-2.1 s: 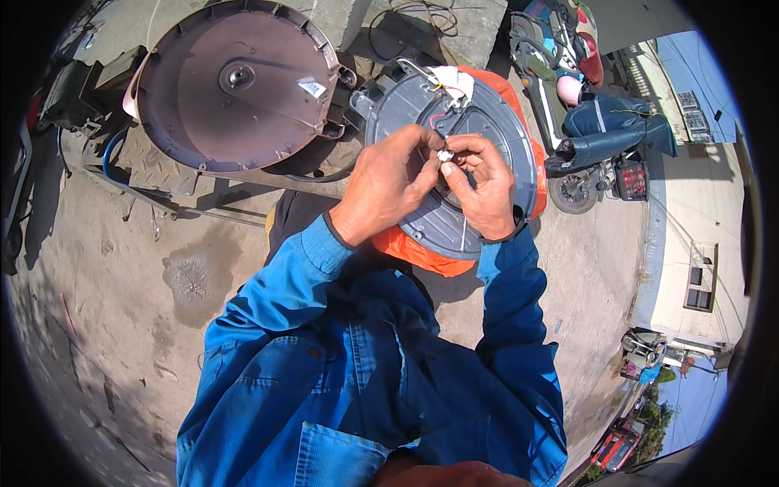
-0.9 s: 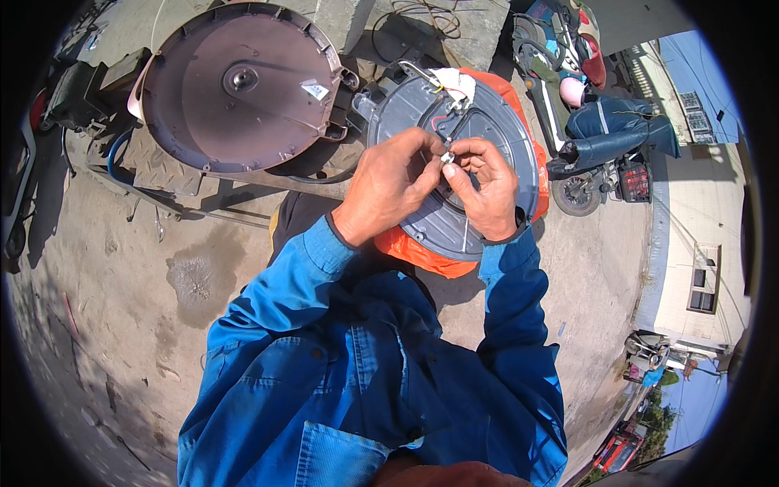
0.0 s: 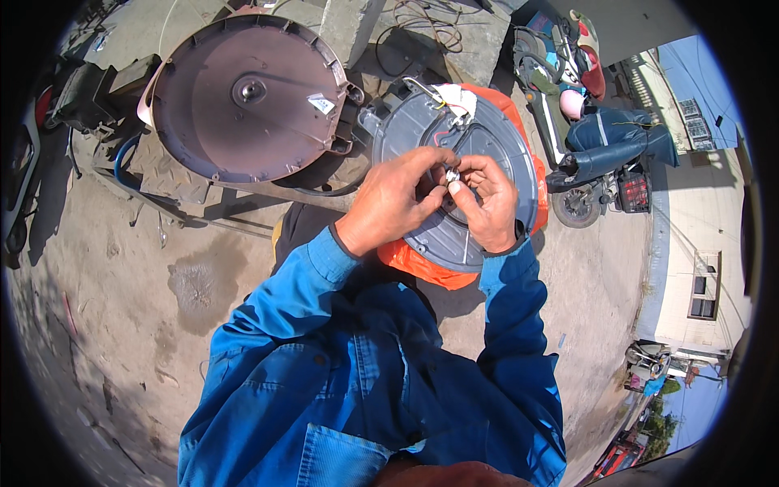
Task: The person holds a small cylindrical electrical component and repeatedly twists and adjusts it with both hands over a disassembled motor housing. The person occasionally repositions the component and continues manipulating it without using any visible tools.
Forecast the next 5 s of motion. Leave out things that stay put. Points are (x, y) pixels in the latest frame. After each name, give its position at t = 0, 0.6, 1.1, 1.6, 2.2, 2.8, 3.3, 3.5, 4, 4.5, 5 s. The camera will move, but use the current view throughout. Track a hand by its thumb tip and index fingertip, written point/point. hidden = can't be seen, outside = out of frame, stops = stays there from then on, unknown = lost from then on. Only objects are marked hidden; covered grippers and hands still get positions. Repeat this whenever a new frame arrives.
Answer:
small white and silver cylindrical electrical component: (452, 175) (450, 177) (447, 178) (455, 178) (456, 191) (454, 193) (451, 192) stops
left hand: (439, 192)/(451, 159) (440, 192)/(447, 160) (437, 194)/(444, 163) (437, 194)/(445, 161) (439, 193)/(437, 181) (435, 196)/(437, 183) (435, 196)/(436, 181) (434, 195)/(435, 180) (432, 193)/(432, 176) (425, 130)/(427, 117) (435, 106)/(425, 101)
right hand: (451, 185)/(453, 167) (448, 187)/(453, 169) (449, 187)/(454, 171) (456, 188)/(462, 170) (456, 199)/(464, 185) (453, 201)/(464, 187) (452, 201)/(462, 188) (451, 200)/(461, 187) stops

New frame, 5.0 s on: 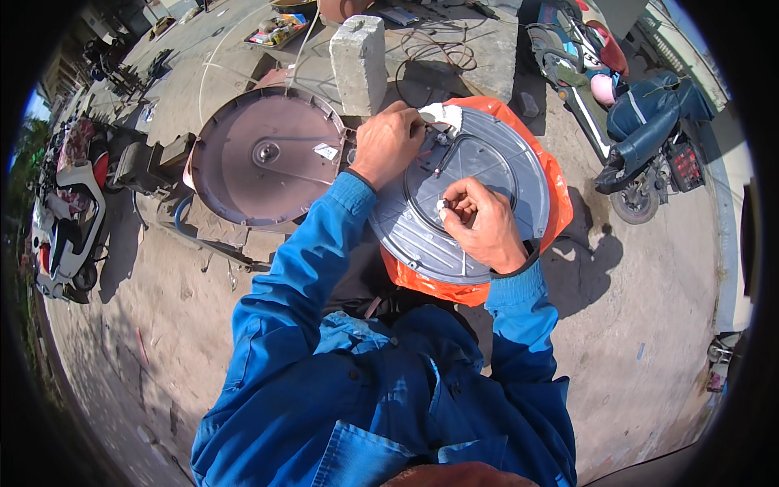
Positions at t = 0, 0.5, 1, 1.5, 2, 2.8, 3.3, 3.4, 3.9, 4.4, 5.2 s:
small white and silver cylindrical electrical component: (441, 205) (443, 202) (453, 191) (453, 193) (452, 196) (451, 200) (451, 202) (451, 202) (447, 197) stops
left hand: (422, 130)/(415, 127) (411, 135)/(414, 125) (439, 202)/(444, 179) (443, 209)/(452, 181) (446, 213)/(449, 182) (447, 217)/(445, 191) (447, 220)/(447, 192) (447, 221)/(446, 192) (446, 211)/(445, 184) stops
right hand: (444, 212)/(450, 199) (445, 210)/(452, 197) (453, 201)/(459, 186) stops

